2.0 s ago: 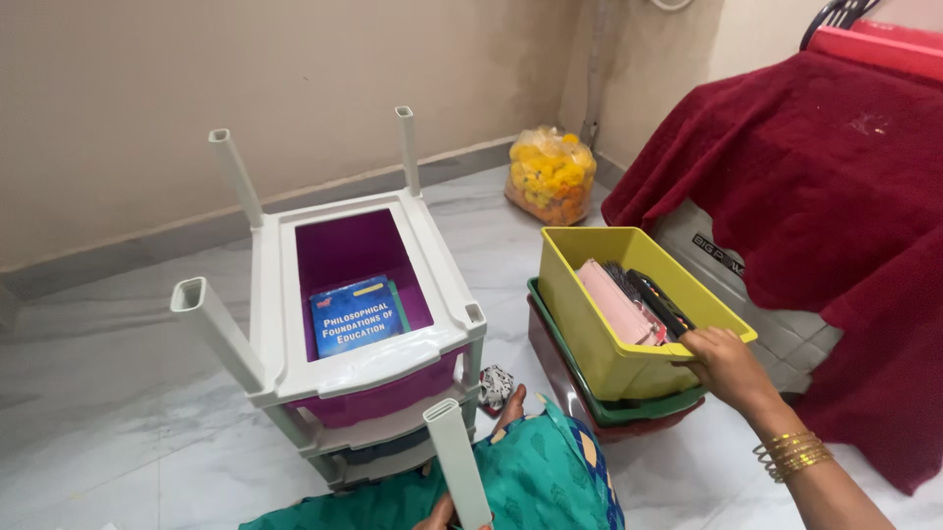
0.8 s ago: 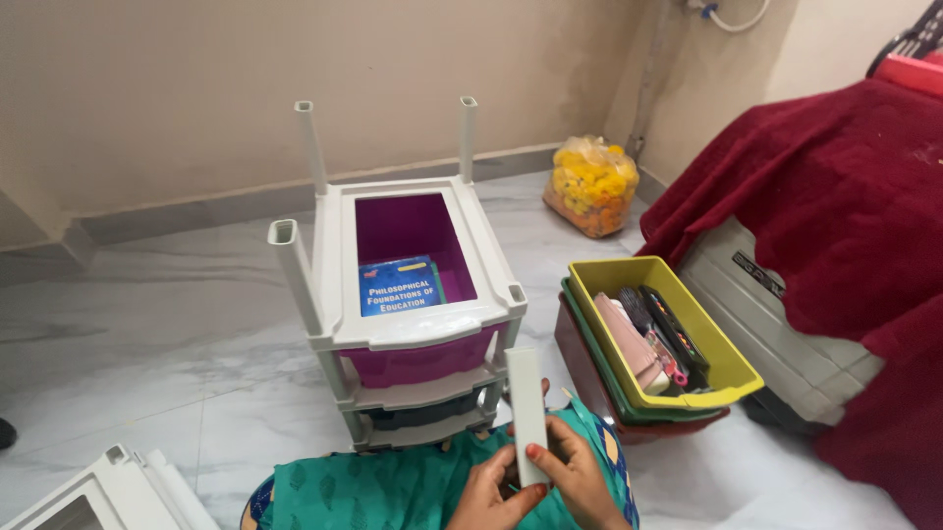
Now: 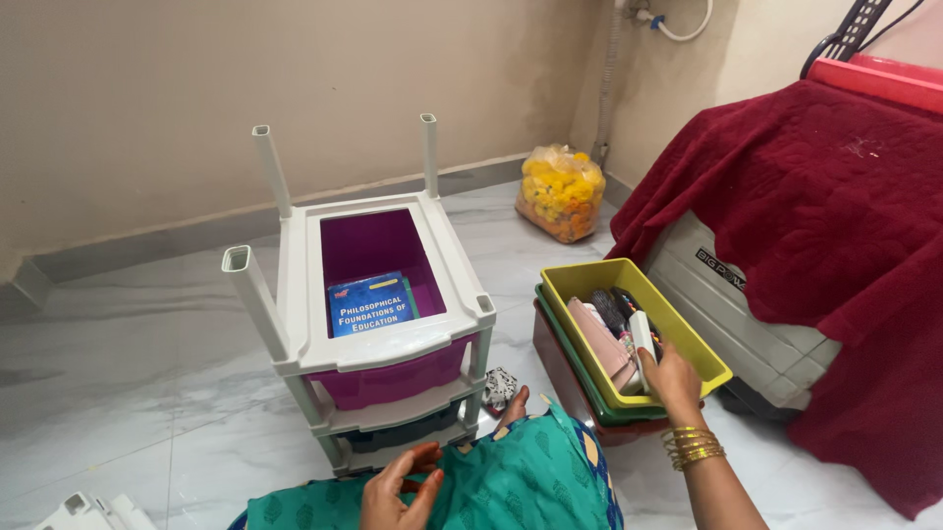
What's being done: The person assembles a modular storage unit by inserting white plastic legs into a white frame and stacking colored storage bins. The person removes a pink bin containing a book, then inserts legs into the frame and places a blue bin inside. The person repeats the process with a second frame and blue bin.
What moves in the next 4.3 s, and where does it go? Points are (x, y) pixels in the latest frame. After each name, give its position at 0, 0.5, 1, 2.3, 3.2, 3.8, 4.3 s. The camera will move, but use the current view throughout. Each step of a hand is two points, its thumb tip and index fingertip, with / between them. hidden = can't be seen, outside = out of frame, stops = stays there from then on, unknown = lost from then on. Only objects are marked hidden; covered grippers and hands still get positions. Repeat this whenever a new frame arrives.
white plastic leg: (644, 346) (629, 370) stops
white plastic leg: (259, 306) (259, 306) (265, 301) (283, 298) stops
left hand: (434, 473)/(430, 440) (322, 383)/(295, 362) (304, 347)/(271, 322) (321, 346)/(286, 325) stops
right hand: (642, 351)/(663, 336) (447, 358)/(447, 319) (267, 347)/(287, 320) (286, 341)/(306, 324) (287, 337)/(308, 324) (288, 338)/(309, 326) (287, 341)/(301, 325)

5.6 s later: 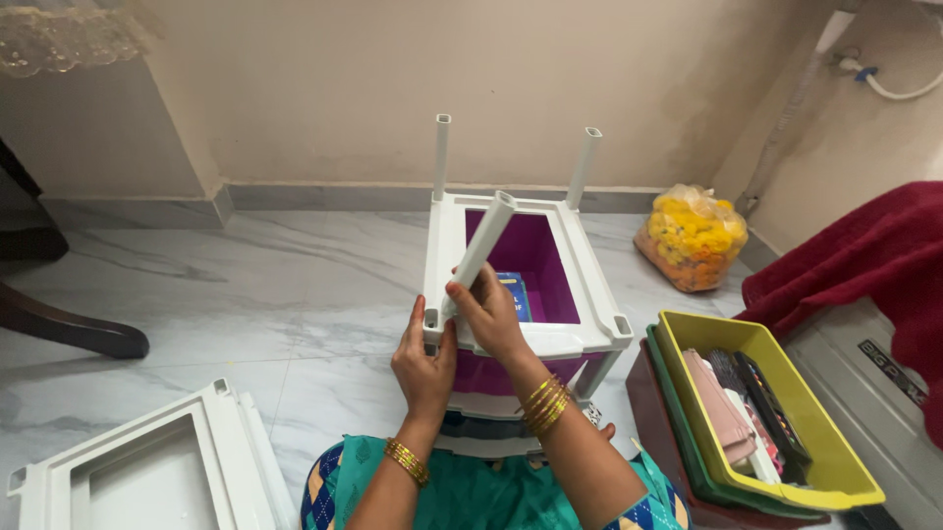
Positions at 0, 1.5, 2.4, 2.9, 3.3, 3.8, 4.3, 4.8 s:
white plastic leg: (479, 253) (771, 402) (737, 378) (715, 362) stops
left hand: (450, 321)/(421, 297) (439, 326)/(411, 303) (443, 329)/(421, 304) (445, 355)/(417, 331) (446, 362)/(419, 337) (448, 364)/(421, 339) (448, 366)/(422, 341) (452, 346)/(424, 321)
right hand: (454, 286)/(456, 272) (755, 420)/(786, 416) (562, 204)/(587, 179) (580, 188)/(569, 183) (579, 188)/(567, 189) (582, 187)/(570, 184) (583, 182)/(571, 186) (574, 187)/(576, 184)

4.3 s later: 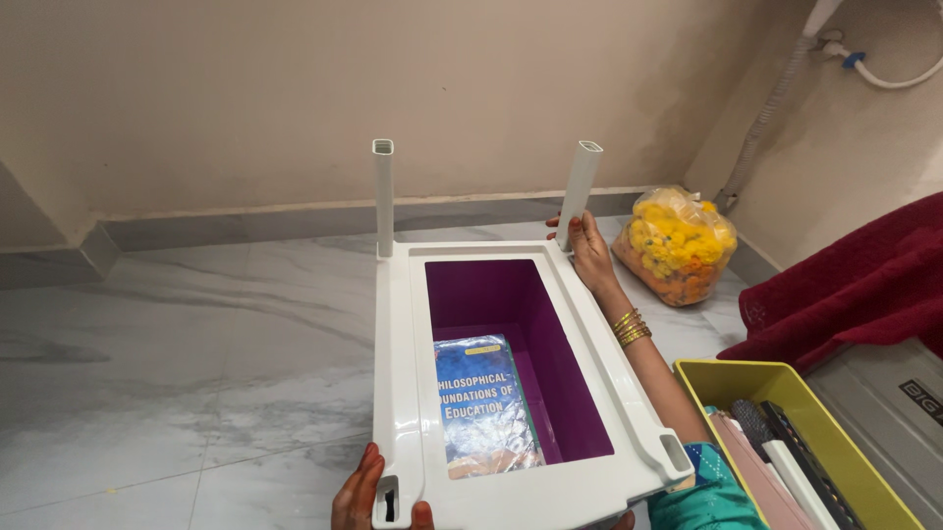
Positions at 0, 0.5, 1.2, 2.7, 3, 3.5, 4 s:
white plastic leg: (578, 194) (580, 201) (767, 385) (836, 512) stops
white plastic leg: (385, 197) (385, 197) (385, 197) (385, 197) (380, 184) stops
left hand: (417, 496)/(378, 461) (421, 483)/(378, 447) (405, 487)/(362, 448) (417, 457)/(374, 421) (422, 455)/(383, 420) (421, 459)/(385, 421) (417, 462)/(380, 423)
right hand: (577, 221)/(559, 222) (566, 226)/(565, 219) (759, 410)/(770, 412) (385, 232)/(411, 195) (385, 227)/(394, 216) (380, 222)/(387, 215) (379, 221)/(380, 211)

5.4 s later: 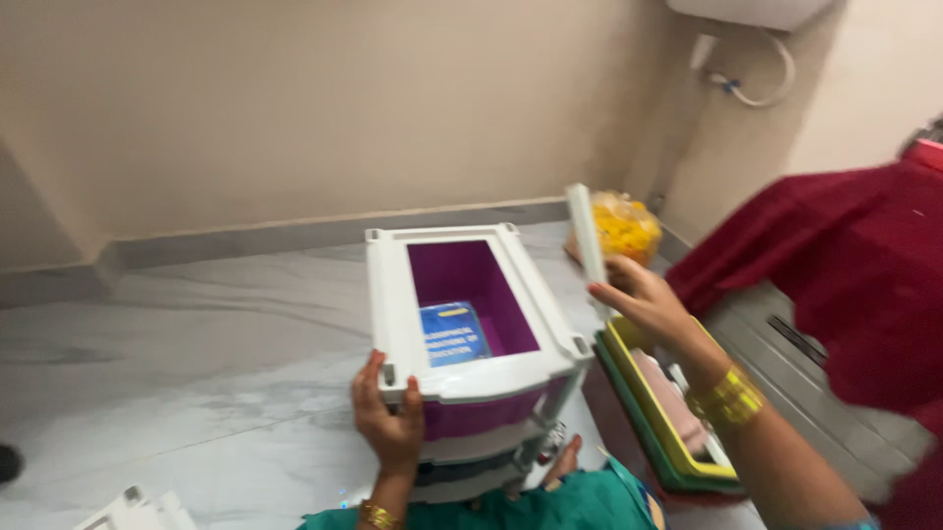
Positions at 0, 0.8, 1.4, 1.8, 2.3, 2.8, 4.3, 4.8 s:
white plastic leg: (589, 247) (710, 399) (713, 416) stops
left hand: (410, 378)/(381, 356) (400, 378)/(368, 355) (402, 378)/(372, 354) (381, 384)/(359, 351) (380, 387)/(372, 355) (380, 384)/(367, 353) (380, 370)/(371, 343) (350, 307)/(347, 293)
right hand: (592, 290)/(591, 268) (711, 429)/(733, 419) (682, 414)/(705, 390) (588, 332)/(569, 317) (592, 357)/(573, 328) (589, 358)/(571, 328) (601, 342)/(575, 314) (568, 267)/(548, 270)

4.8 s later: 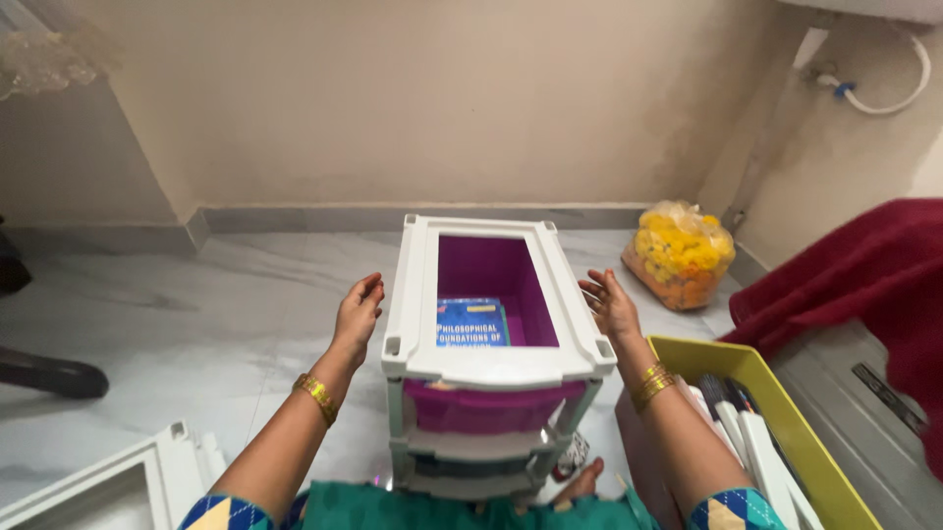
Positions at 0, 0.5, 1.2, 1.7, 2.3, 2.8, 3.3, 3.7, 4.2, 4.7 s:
white plastic frame: (494, 294) (497, 309) (500, 333) (499, 330) (493, 305) (486, 279) (487, 289) (484, 288) (462, 281) (220, 431)
left hand: (379, 290)/(379, 276) (411, 240)/(405, 225) (398, 235)/(407, 223) (400, 230)/(403, 216) (400, 243)/(400, 233) (388, 346)/(369, 310) (430, 365)/(373, 320) (410, 343)/(378, 314) (336, 397)/(305, 346) outside
right hand: (610, 272)/(588, 273) (563, 239)/(552, 234) (564, 245)/(553, 239) (564, 246)/(551, 240) (583, 247)/(562, 242) (632, 359)/(624, 321) (566, 378)/(612, 327) (584, 361)/(605, 333) (599, 430)/(624, 395) outside

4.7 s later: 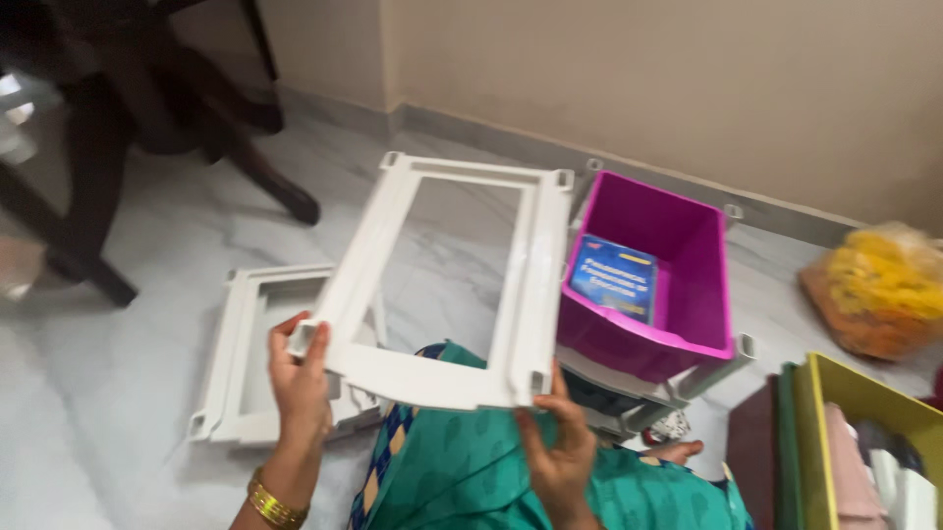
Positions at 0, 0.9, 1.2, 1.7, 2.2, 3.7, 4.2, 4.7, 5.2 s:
white plastic frame: (442, 274) (279, 339) (283, 339) (282, 343) (286, 340) (322, 309) stops
pink-purple plastic bin holding a book: (650, 275) (650, 275) (650, 275) (650, 275) (650, 275) (650, 275) (653, 285) (655, 289) (650, 300)
left hand: (325, 332)/(310, 317) (184, 418)/(168, 420) (190, 415)/(169, 419) (201, 410)/(166, 411) (212, 409)/(177, 409) (571, 330)/(547, 283) (594, 404)/(586, 361) (578, 412)/(584, 401) (540, 403)/(556, 404)
right hand: (517, 415)/(535, 399) (369, 413)/(369, 399) (375, 412)/(369, 396) (393, 408)/(370, 387) (390, 406)/(370, 390) (640, 374)/(666, 348) (629, 370)/(648, 339) (655, 369)/(648, 346) (648, 384)/(640, 363)

